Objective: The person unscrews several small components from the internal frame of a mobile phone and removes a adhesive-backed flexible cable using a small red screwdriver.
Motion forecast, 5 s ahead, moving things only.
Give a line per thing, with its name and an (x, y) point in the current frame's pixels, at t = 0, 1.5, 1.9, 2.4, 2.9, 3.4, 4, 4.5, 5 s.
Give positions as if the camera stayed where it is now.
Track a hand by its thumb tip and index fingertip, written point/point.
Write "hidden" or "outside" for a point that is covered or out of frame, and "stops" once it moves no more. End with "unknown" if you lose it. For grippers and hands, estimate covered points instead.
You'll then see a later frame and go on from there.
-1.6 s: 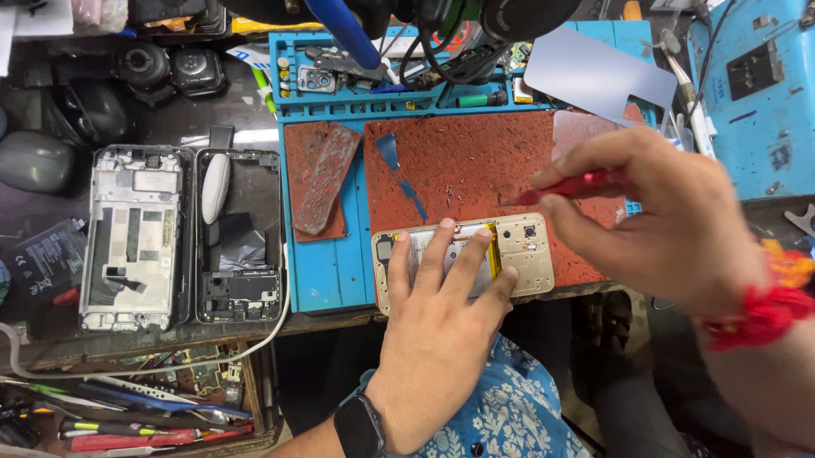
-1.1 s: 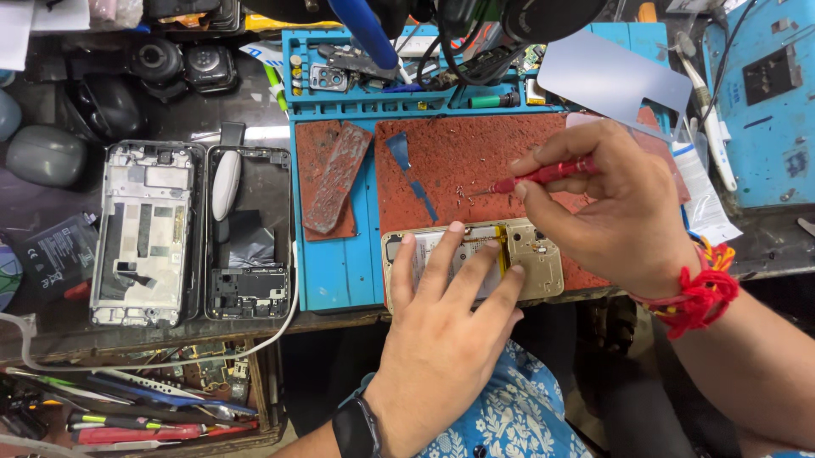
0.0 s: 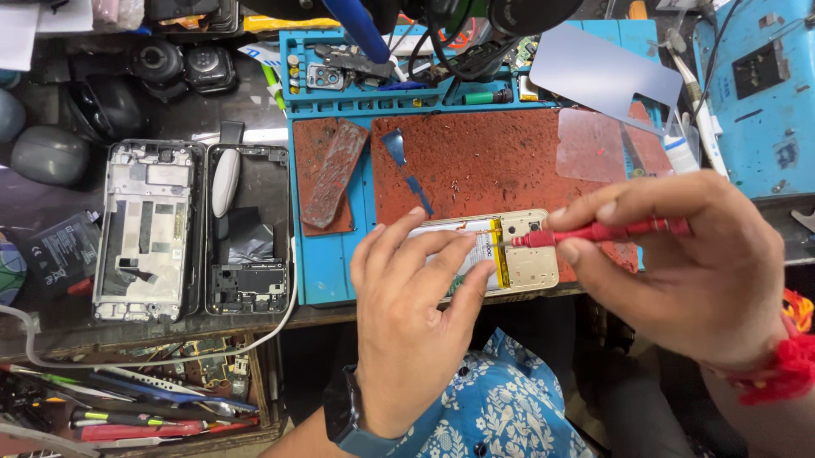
small red screwdriver: (592, 234) (599, 282) (585, 285) (566, 284) (589, 283) (567, 283) (594, 286) (570, 282) (543, 166)
left hand: (486, 269)/(471, 239) (492, 310)/(520, 270) (493, 311)/(522, 271) (493, 309)/(521, 269) (491, 310)/(519, 270) (491, 308)/(520, 269) stops
right hand: (572, 248)/(617, 210) (602, 305)/(615, 277) (595, 310)/(605, 285) (596, 319)/(597, 301) (598, 316)/(593, 278) (591, 317)/(594, 290) (583, 314)/(588, 274) (591, 311)/(590, 283) (520, 184)/(553, 124)

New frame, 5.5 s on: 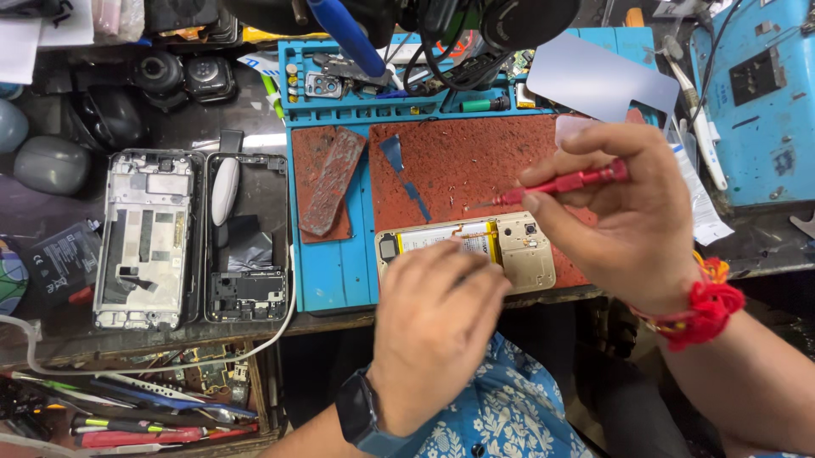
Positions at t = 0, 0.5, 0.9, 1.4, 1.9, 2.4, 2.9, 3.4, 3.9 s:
small red screwdriver: (560, 186) (576, 237) (576, 248) (569, 256) (572, 257) (603, 248) (634, 276) (597, 277) (607, 276)
left hand: (505, 289)/(496, 270) (479, 261)/(472, 247) (481, 265)/(472, 253) (481, 268)/(472, 254) (482, 269)/(472, 259) (484, 272)/(477, 263) (513, 332)/(511, 327) (506, 332)/(504, 327) (505, 330)/(503, 328)
right hand: (532, 201)/(576, 146) (553, 255)/(597, 201) (552, 264)/(591, 217) (545, 268)/(575, 227) (549, 272)/(575, 229) (581, 263)/(618, 222) (608, 296)/(631, 252) (611, 305)/(605, 274) (591, 295)/(602, 268)

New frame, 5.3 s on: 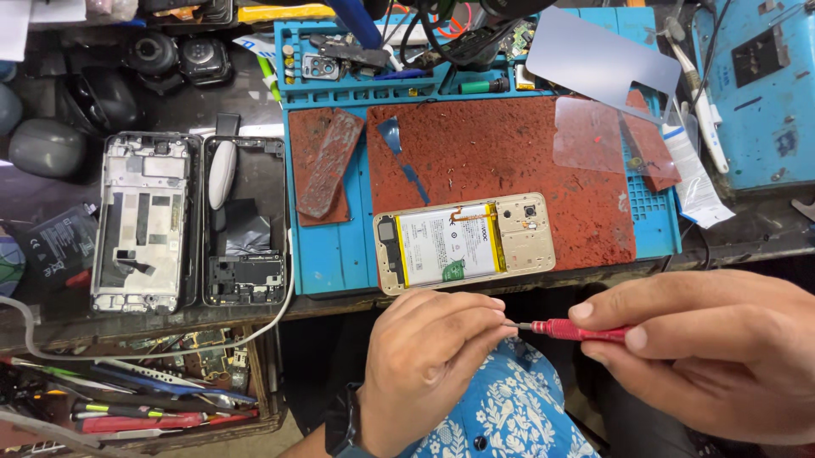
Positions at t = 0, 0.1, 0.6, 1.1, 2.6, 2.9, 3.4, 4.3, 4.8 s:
small red screwdriver: (592, 333) (592, 334) (597, 341) (594, 339) (428, 210) (427, 211) (409, 218) (405, 219) (382, 214)
left hand: (507, 336)/(496, 317) (506, 336)/(495, 318) (518, 349)/(497, 326) (518, 346)/(499, 325) (422, 307)/(400, 264) stops
right hand: (602, 344)/(634, 312) (598, 345)/(634, 316) (603, 351)/(647, 328) (593, 348)/(635, 355) (422, 227)/(422, 204) (420, 231)/(423, 208) (425, 234)/(427, 217) (423, 238)/(424, 216) (378, 249)/(366, 207)

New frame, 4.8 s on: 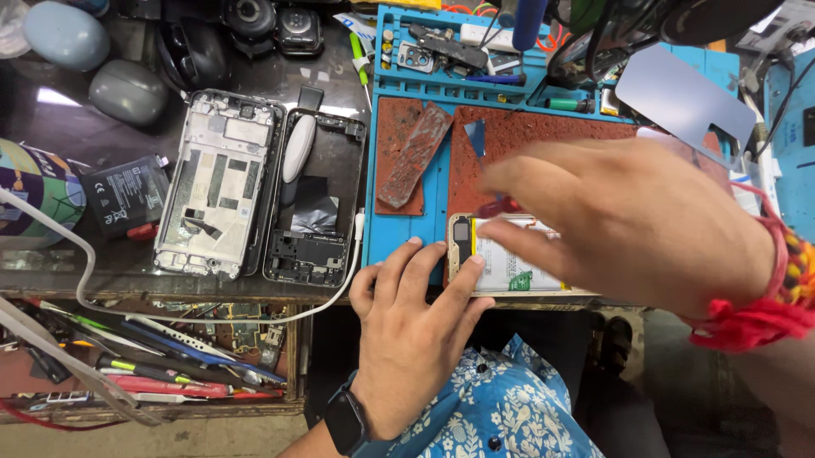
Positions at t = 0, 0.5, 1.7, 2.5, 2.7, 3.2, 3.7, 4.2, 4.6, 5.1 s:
small red screwdriver: (506, 206) (503, 205) (608, 172) (582, 236) (584, 237) (580, 240) (569, 238) (545, 238) (520, 241) (517, 239)
left hand: (485, 305)/(475, 261) (485, 307)/(475, 261) (495, 315)/(472, 254) (487, 263)/(480, 241) (482, 264)/(482, 248) (483, 261)/(480, 248) (488, 260)/(480, 241) (465, 292)/(462, 275) (465, 313)/(462, 293) (467, 314)/(461, 294)
right hand: (495, 240)/(488, 197) (487, 235)/(486, 190) (590, 186)/(612, 154) (563, 249)/(603, 211) (559, 252)/(599, 214) (557, 253)/(592, 217) (548, 249)/(580, 216) (529, 251)/(554, 222) (497, 259)/(506, 224) (495, 262)/(504, 224)

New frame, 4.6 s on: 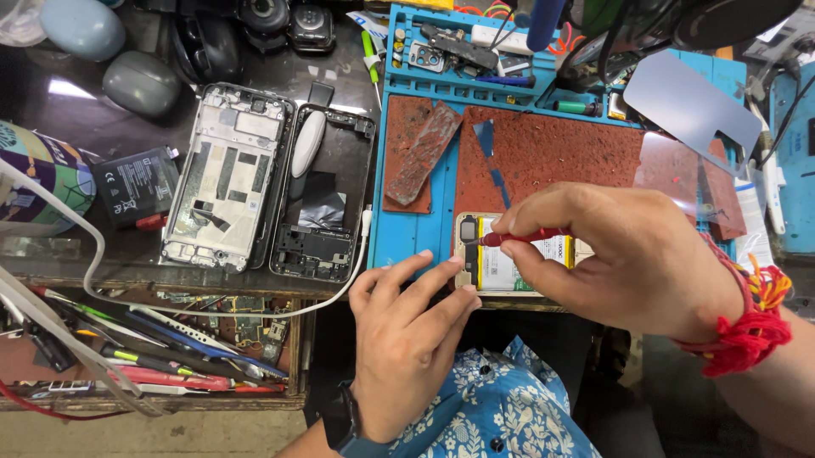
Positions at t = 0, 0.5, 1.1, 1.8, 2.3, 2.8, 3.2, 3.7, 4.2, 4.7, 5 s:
small red screwdriver: (532, 235) (529, 234) (531, 233) (538, 255) (520, 259) (512, 239) (506, 238) (505, 242) (503, 245) (503, 232) (503, 241)
left hand: (472, 308)/(470, 288) (473, 309)/(469, 289) (472, 308)/(470, 287) (471, 285)/(469, 269) (471, 285)/(470, 269) (468, 293)/(467, 274) (468, 293)/(468, 274) (468, 293)/(467, 273) (468, 292)/(467, 273) (466, 292)/(463, 274) (464, 289)/(459, 276)
right hand: (508, 253)/(519, 219) (506, 257)/(517, 218) (512, 252)/(528, 218) (525, 272)/(548, 244) (523, 278)/(539, 255) (515, 257)/(524, 235) (509, 255)/(522, 233) (513, 260)/(519, 238) (497, 270)/(507, 234) (500, 271)/(493, 228) (497, 271)/(499, 234)

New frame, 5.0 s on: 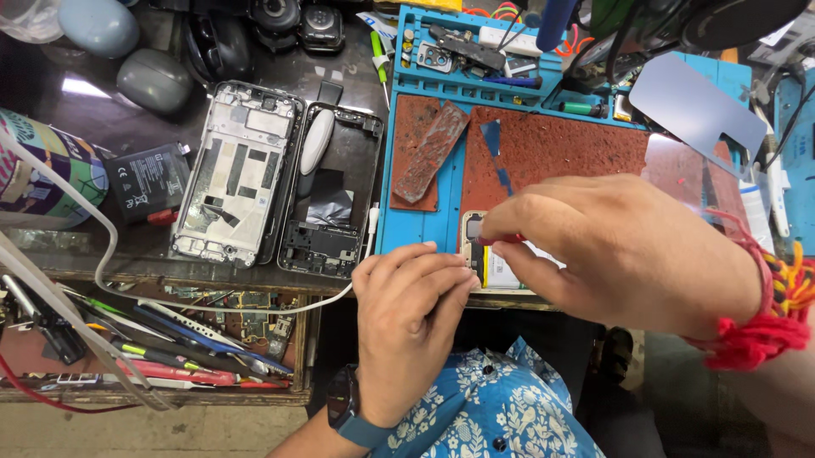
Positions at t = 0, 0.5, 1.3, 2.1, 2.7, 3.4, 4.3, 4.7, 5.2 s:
small red screwdriver: (509, 238) (516, 286) (520, 259) (539, 218) (578, 228) (588, 234) (599, 278) (594, 277) (582, 270)
left hand: (469, 285)/(465, 273) (468, 286)/(462, 278) (482, 292)/(459, 249) (475, 276)/(463, 245) (472, 238)/(476, 220) (465, 250)/(474, 231) (468, 255)/(456, 230) (467, 258)/(452, 238) (481, 262)/(462, 229)
right hand: (503, 268)/(505, 230) (521, 305)/(536, 283) (525, 278)/(537, 258) (522, 230)/(541, 207) (560, 239)/(586, 218) (568, 245)/(596, 226) (595, 289)/(666, 273) (593, 289)/(655, 270) (567, 281)/(621, 263)

